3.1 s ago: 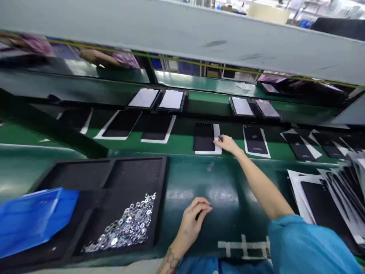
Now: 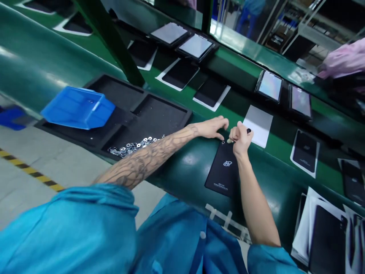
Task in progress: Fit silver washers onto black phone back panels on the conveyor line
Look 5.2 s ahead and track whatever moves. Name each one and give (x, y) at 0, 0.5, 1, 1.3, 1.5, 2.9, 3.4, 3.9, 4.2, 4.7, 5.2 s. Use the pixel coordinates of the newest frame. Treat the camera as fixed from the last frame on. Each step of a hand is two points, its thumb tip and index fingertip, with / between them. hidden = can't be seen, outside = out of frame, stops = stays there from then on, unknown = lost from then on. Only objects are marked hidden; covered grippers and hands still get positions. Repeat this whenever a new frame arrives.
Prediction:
black back panel with logo: (224, 169) (224, 169) (224, 169) (224, 169) (224, 169) (226, 169) (291, 135) (287, 137) stops
black back panel with logo: (211, 91) (211, 91) (211, 91) (211, 91) (211, 91) (211, 91) (211, 91) (211, 91) (211, 91) (253, 106) (231, 164)
black pen tool with cream tip: (240, 135) (230, 136) (229, 134) (229, 134) (228, 134) (245, 199) (300, 172) (253, 119) (257, 122) (265, 126) (228, 179)
small silver washer: hidden hidden hidden hidden (162, 137) hidden hidden hidden hidden hidden (204, 147)
right hand: (240, 121)/(241, 141) (229, 123)/(232, 141) (225, 125)/(231, 142) (225, 125)/(230, 142) (226, 124)/(230, 142) (239, 189)/(239, 185) (299, 150)/(297, 148) (248, 120)/(248, 121) (242, 115)/(246, 114) (261, 115)/(263, 112) (211, 181)/(214, 181)

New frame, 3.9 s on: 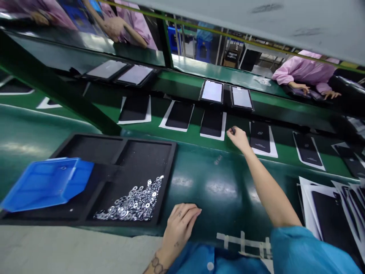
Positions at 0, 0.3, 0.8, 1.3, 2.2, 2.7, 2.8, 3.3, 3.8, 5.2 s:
black back panel with logo: (212, 122) (212, 122) (228, 124) (226, 182) (224, 191) stops
black pen tool with cream tip: (233, 131) (237, 132) (245, 134) (229, 198) (250, 159) (250, 159) (251, 161) (224, 159) (215, 159) (217, 161)
small silver washer: hidden hidden hidden (196, 178) (217, 165) (214, 166) (214, 167) (212, 167) hidden hidden
left hand: (195, 212)/(200, 212) (192, 211)/(199, 208) (194, 210)/(197, 209) (195, 180)/(194, 182) (213, 167)/(212, 165) (211, 167)/(219, 159) (213, 168)/(220, 158) (178, 163)/(177, 159) (142, 188)/(141, 181) (145, 185)/(145, 187)
right hand: (229, 133)/(230, 134) (223, 129)/(226, 126) (238, 126)/(239, 122) (213, 206)/(216, 205) (250, 148)/(245, 148) (250, 148)/(248, 152) (252, 147)/(250, 156) (234, 146)/(228, 163) (218, 150)/(220, 165) (219, 155)/(220, 167)

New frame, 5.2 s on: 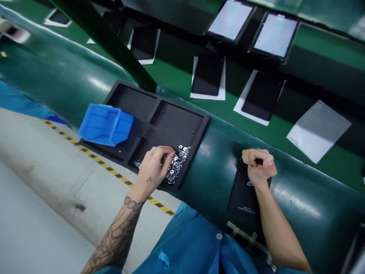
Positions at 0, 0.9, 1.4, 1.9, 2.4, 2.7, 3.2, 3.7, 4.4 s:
black back panel with logo: (247, 188) (250, 183) outside (334, 137) stops
black back panel with logo: (262, 95) (262, 95) (262, 95) (262, 95) (308, 105) (286, 187) (257, 187) stops
black pen tool with cream tip: (258, 161) (279, 225) outside (295, 115) (348, 131) (287, 203) (318, 180) (315, 178) (317, 176)
small silver washer: hidden (249, 155) outside hidden hidden hidden (346, 117) stops
small silver washer: (173, 154) (203, 176) (222, 189) (220, 191) (223, 193) (228, 192) (250, 177) (279, 166) (277, 163)
left hand: (172, 154)/(172, 155) (243, 207)/(246, 210) (217, 186)/(217, 183) (217, 184)/(219, 185) (219, 185)/(221, 185) (223, 186)/(223, 184) (243, 172)/(238, 170) (263, 158)/(259, 157) (261, 157)/(258, 152)
right hand: (267, 158)/(258, 168) (267, 204)/(264, 190) outside (288, 116)/(293, 114) (343, 116)/(331, 116) (278, 190)/(282, 200) (347, 166)/(328, 165) (339, 162)/(320, 163) (336, 162)/(318, 162)

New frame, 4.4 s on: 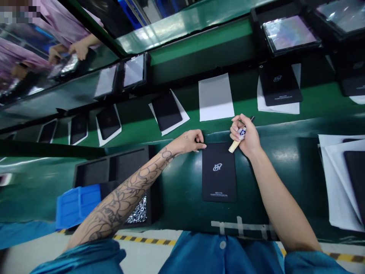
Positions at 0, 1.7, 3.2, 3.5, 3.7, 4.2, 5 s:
black back panel with logo: (219, 172) (219, 172) (219, 172) (219, 172) (219, 172) (226, 170) (279, 91)
black pen tool with cream tip: (241, 134) (193, 142) (191, 144) (193, 142) (211, 145) (253, 205) (245, 102)
small silver washer: (205, 146) hidden hidden hidden (191, 151) (208, 143) hidden
small silver washer: hidden hidden (124, 203) hidden hidden hidden (208, 188)
left hand: (206, 147)/(202, 144) (138, 202)/(140, 196) (120, 208)/(122, 206) (140, 203)/(143, 204) (193, 187)/(197, 185) (214, 193)/(219, 189) (205, 191)/(210, 193)
right hand: (240, 114)/(235, 122) (180, 136)/(201, 147) (179, 138)/(200, 148) (178, 138)/(198, 149) (198, 133)/(209, 149) (236, 185)/(238, 175) (237, 106)/(238, 105)

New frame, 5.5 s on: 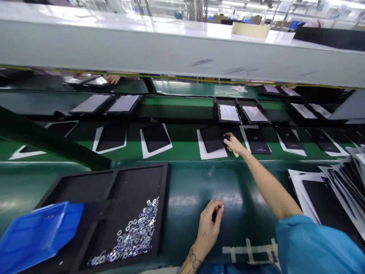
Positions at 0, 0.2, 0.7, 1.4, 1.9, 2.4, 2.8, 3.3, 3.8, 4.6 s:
black back panel with logo: (213, 138) (226, 140) (239, 201) (240, 208) stops
black pen tool with cream tip: (231, 145) (243, 142) (239, 212) (264, 171) (262, 172) (258, 179) (238, 172) (234, 174) stops
small silver washer: (222, 206) (221, 205) (205, 192) (229, 179) (228, 180) (230, 181) hidden hidden hidden hidden
left hand: (221, 209)/(224, 207) (220, 208)/(222, 207) (204, 193)/(204, 195) (227, 177)/(228, 179) (228, 179)/(229, 171) (231, 178)/(231, 170) (144, 211)/(138, 208) (140, 226)/(134, 221) (142, 221)/(142, 221) (135, 224)/(134, 223)
right hand: (224, 140)/(224, 138) (237, 138)/(235, 143) (225, 226)/(227, 224) (262, 158)/(257, 160) (261, 159)/(257, 161) (260, 163)/(262, 180) (233, 163)/(240, 177) (229, 166)/(237, 178) (229, 165)/(238, 179) (227, 168)/(236, 180)

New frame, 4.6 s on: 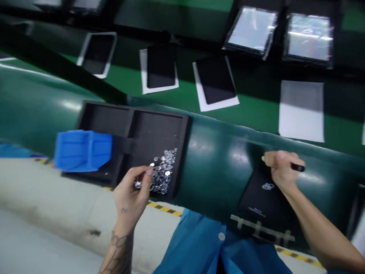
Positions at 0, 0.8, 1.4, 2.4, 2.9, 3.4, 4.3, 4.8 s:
black back panel with logo: (264, 191) (267, 191) (351, 127) (339, 122) (339, 122) (339, 122) hidden hidden
black back panel with logo: (216, 79) (216, 79) (216, 79) (245, 81) (256, 170) (247, 173) stops
black pen tool with cream tip: (283, 163) (338, 168) outside (279, 94) (259, 195) (296, 152) (295, 148) (294, 148)
small silver washer: hidden (266, 158) (359, 72) hidden hidden hidden hidden hidden
small silver washer: (152, 167) (255, 200) (228, 181) (228, 193) (231, 176) (236, 146) stops
left hand: (150, 173)/(150, 170) (254, 202)/(256, 204) (228, 181)/(229, 181) (228, 196)/(228, 191) (231, 179)/(230, 177) (235, 147)/(236, 148) (236, 144)/(236, 146) (234, 144)/(237, 138)

